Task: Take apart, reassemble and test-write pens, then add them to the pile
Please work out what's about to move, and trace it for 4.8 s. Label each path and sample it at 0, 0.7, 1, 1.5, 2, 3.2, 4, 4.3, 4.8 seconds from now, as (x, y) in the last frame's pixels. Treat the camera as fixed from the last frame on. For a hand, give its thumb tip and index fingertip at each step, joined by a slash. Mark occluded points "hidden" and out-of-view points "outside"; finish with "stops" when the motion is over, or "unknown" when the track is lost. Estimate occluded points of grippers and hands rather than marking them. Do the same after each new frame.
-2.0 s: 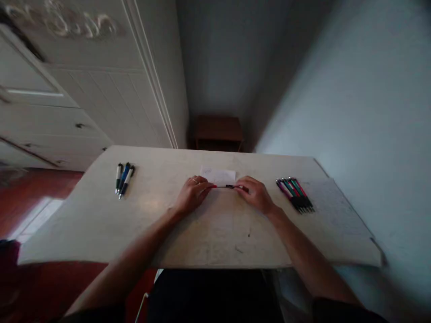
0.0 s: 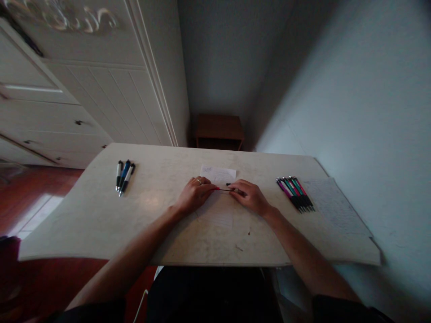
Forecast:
pink click pen: (217, 189) (218, 191) (218, 191) (217, 189) (215, 184) (212, 182) (215, 186) (218, 191) (219, 191)
right hand: (231, 193)/(227, 189) (228, 194)/(224, 188) (228, 194)/(223, 188) (229, 194)/(226, 185) (236, 187)/(235, 183) (238, 185)/(236, 182) (235, 188)/(232, 186) (229, 194)/(225, 192) (228, 193)/(226, 191)

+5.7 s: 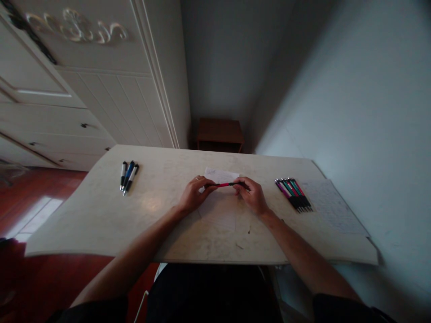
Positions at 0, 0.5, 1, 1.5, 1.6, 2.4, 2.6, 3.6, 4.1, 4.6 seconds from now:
left hand: (216, 188)/(215, 185) (216, 188)/(215, 179) (216, 189)/(214, 183) (214, 186)/(212, 183) (217, 189)/(213, 180) (212, 184)/(211, 177) (212, 182)/(211, 188) (215, 187)/(211, 178) (217, 191)/(212, 175) (213, 186)/(212, 186)

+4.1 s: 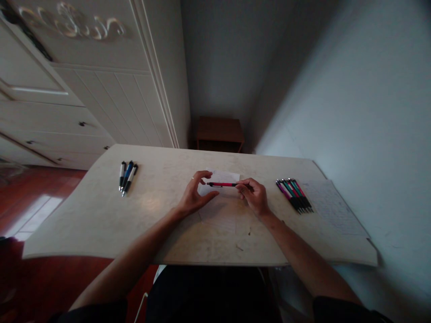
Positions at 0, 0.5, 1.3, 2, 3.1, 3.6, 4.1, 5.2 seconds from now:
left hand: (217, 192)/(212, 176) (213, 187)/(212, 186) (214, 188)/(216, 186) (212, 185)/(213, 180) (211, 184)/(212, 183) (211, 183)/(213, 181) (210, 182)/(211, 180) (211, 185)/(214, 183)
right hand: (237, 185)/(237, 186) (237, 187)/(237, 186) (244, 180)/(239, 192) (242, 184)/(241, 184) (244, 184)/(242, 183) (246, 179)/(244, 177) (244, 179)/(245, 179) (239, 184)/(238, 186)

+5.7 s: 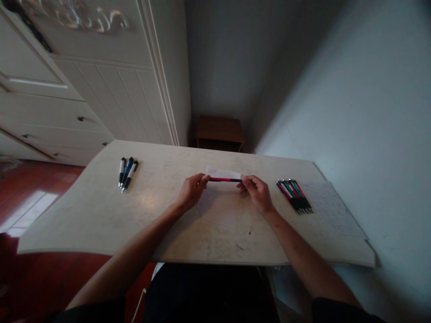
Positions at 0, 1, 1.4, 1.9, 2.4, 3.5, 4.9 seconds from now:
pink click pen: (225, 179) (226, 182) (226, 183) (225, 183) (222, 183) (196, 183) (235, 176)
small white paper sheet: (222, 196) (222, 196) (222, 196) (222, 196) (222, 196) (222, 196) (235, 203)
left hand: (208, 176)/(210, 183) (213, 182)/(213, 175) (214, 183)/(214, 183) (211, 179)/(210, 179) (208, 175)/(207, 171) (187, 164)/(195, 162) (223, 202)/(217, 188)
right hand: (244, 180)/(242, 184) (244, 179)/(243, 186) (244, 180)/(243, 186) (242, 184)/(243, 194) (238, 190)/(237, 199) (241, 186)/(237, 193) (223, 177)/(223, 175)

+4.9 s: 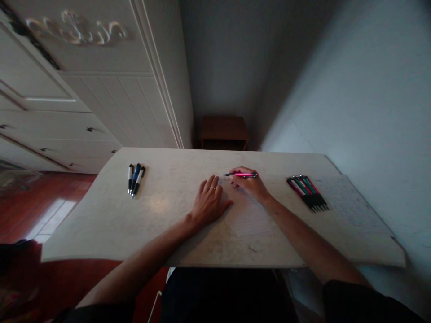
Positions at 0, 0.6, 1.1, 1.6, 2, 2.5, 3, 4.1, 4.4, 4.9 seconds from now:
pink click pen: (242, 175) (242, 184) (242, 188) (245, 186) (247, 183) (248, 182) (248, 183) (264, 170) (257, 175) (254, 177)
left hand: (231, 202)/(224, 189) (220, 186)/(225, 182) (220, 187)/(225, 182) (220, 186)/(225, 182) (220, 186)/(223, 180) stops
right hand: (230, 177)/(230, 175) (230, 185)/(229, 186) (230, 189)/(228, 191) (232, 187)/(231, 188) (234, 184)/(234, 186) (234, 184)/(235, 186) (235, 185)/(235, 187) (254, 167)/(252, 171) (256, 169)/(253, 164) (278, 157)/(243, 162)

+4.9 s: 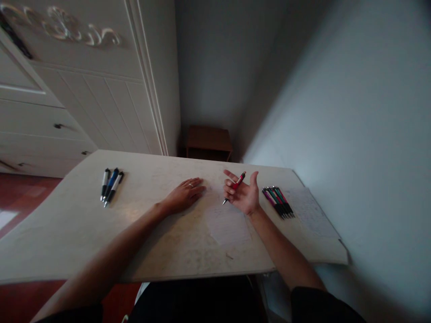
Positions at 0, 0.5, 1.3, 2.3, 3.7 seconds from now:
pink click pen: (234, 188) (241, 194) (304, 196) (285, 200) (286, 200)
right hand: (255, 171)/(226, 173) (241, 195)/(237, 183) (308, 198)/(305, 195) (289, 201)/(287, 196) (280, 213)/(293, 204)

